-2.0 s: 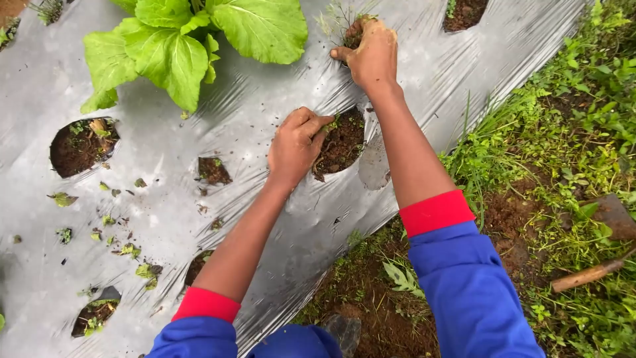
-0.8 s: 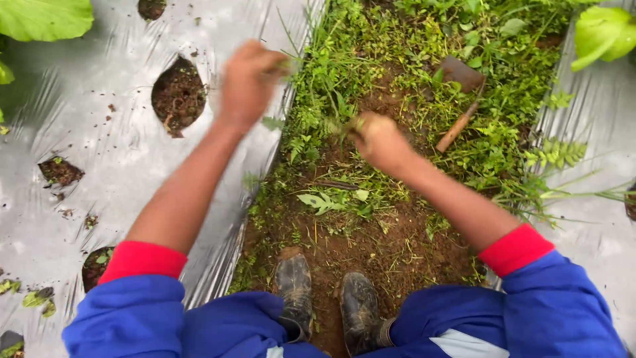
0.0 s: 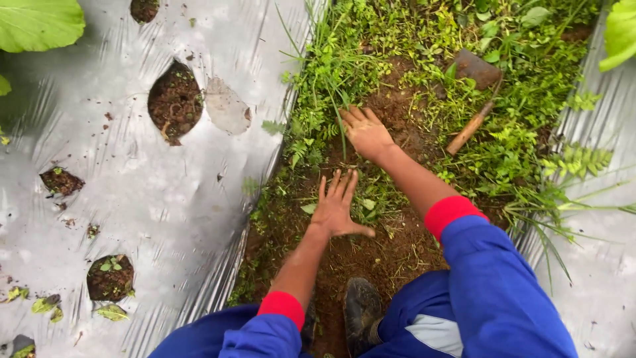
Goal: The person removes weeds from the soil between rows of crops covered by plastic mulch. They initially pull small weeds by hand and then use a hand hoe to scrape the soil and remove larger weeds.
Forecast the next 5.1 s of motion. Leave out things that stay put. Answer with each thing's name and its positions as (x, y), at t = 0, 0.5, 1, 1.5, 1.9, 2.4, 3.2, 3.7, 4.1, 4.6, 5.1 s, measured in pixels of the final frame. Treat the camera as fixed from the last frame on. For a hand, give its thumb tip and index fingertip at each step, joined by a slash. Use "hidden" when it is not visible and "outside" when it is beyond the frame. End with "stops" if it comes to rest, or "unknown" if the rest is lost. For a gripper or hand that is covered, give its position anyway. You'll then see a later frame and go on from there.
left hand: (380, 235)/(357, 174) (361, 235)/(357, 173) (365, 230)/(353, 171) (363, 226)/(355, 167) stops
right hand: (349, 135)/(346, 126) (360, 129)/(360, 128) (351, 176)/(364, 183) (349, 118)/(353, 118) (352, 129)/(356, 129) (362, 160)/(363, 161) (384, 120)/(387, 114) (360, 172)/(369, 170) (323, 133)/(334, 135) (326, 163)/(332, 169) (322, 155)/(324, 156)

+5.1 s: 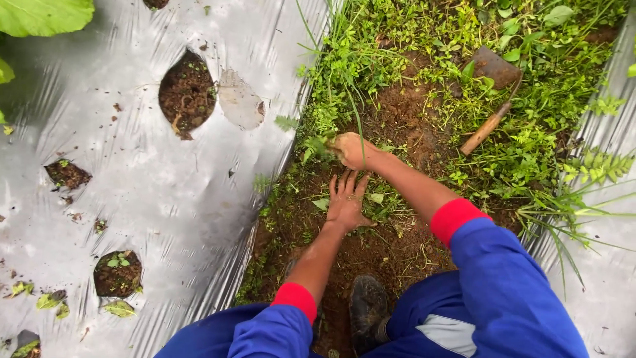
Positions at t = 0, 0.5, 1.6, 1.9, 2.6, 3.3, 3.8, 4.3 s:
right hand: (337, 152)/(337, 153) (333, 159)/(340, 162) (320, 146)/(342, 155) (330, 144)/(336, 150) (328, 138)/(334, 148) (314, 135)/(324, 138) (338, 156)/(343, 153) (324, 153)/(323, 158)

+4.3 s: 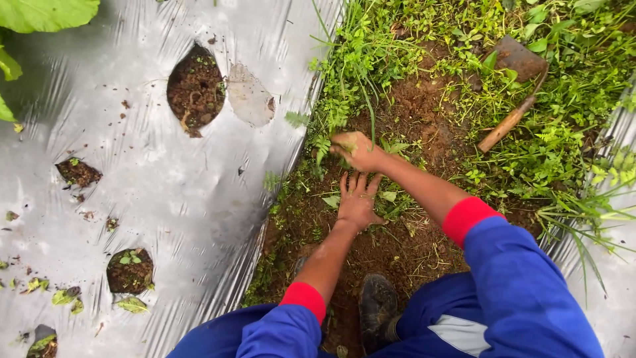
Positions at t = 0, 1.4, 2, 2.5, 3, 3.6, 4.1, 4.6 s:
right hand: (334, 149)/(333, 154) (312, 120)/(331, 96) (352, 136)/(365, 133) (323, 110)/(328, 92) (350, 117)/(356, 118) (395, 181)/(389, 167) (337, 107)/(347, 99) (345, 123)/(347, 130)

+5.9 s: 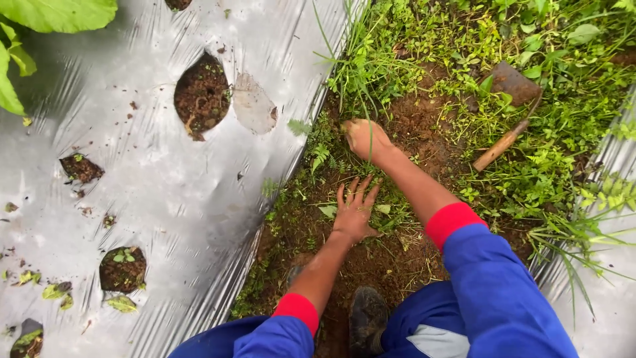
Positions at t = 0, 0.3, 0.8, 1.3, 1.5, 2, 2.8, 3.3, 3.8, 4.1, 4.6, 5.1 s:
fern-like weed sprig: (299, 127) (299, 127) (299, 127) (309, 120) (345, 120) hidden hidden hidden hidden hidden hidden hidden
right hand: (349, 134)/(348, 134) (317, 138)/(332, 135) (341, 135)/(335, 144) (310, 129)/(312, 131) (343, 130)/(341, 131) (325, 127)/(327, 124) (341, 143)/(339, 157) (313, 163)/(329, 164) (339, 154)/(344, 165) (329, 152)/(331, 147) (326, 136)/(333, 134) (336, 133)/(332, 145)

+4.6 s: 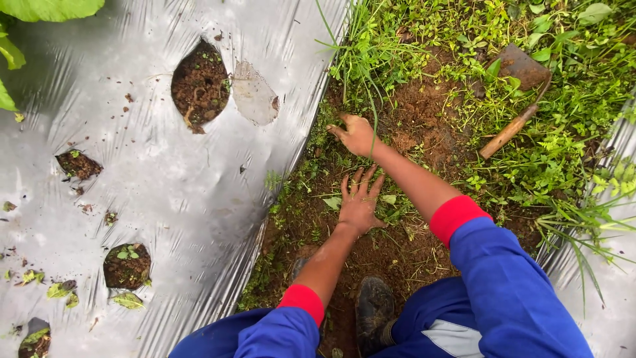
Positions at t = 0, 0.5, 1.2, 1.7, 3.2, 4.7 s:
right hand: (329, 125)/(335, 123) (339, 122)/(335, 135) (350, 114)/(347, 122) (336, 106)/(333, 117) (348, 138)/(347, 144) (359, 170)/(369, 147)

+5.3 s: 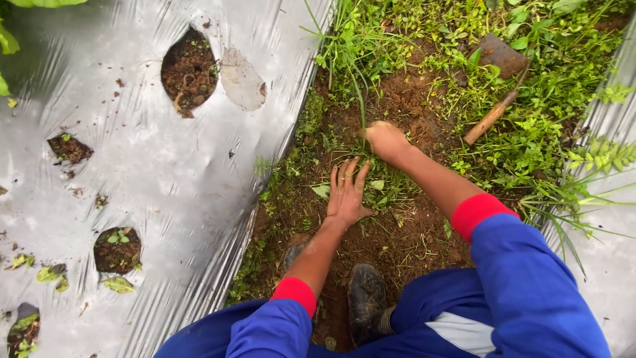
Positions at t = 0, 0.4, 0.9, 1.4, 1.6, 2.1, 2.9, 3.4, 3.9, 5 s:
small mossy weed clump: hidden hidden (406, 133) (406, 133) (406, 133) (413, 136) (395, 126) (394, 138) (395, 127) (417, 115)
left hand: (373, 213)/(367, 160) (376, 214)/(378, 158) (375, 214)/(379, 159) (376, 213)/(379, 159) (377, 214)/(380, 159) (377, 213)/(380, 158) (384, 126)/(381, 119) (387, 132)/(379, 128) (371, 131)/(370, 128) (381, 138)/(372, 130)
right hand: (373, 140)/(364, 142) (375, 190)/(369, 168) (399, 142)/(406, 130) (415, 140)/(417, 135) (402, 151)/(411, 138) (414, 156)/(422, 146) (407, 131)/(402, 130) (397, 131)/(398, 129) (408, 120)/(410, 111) (419, 115)/(420, 118)

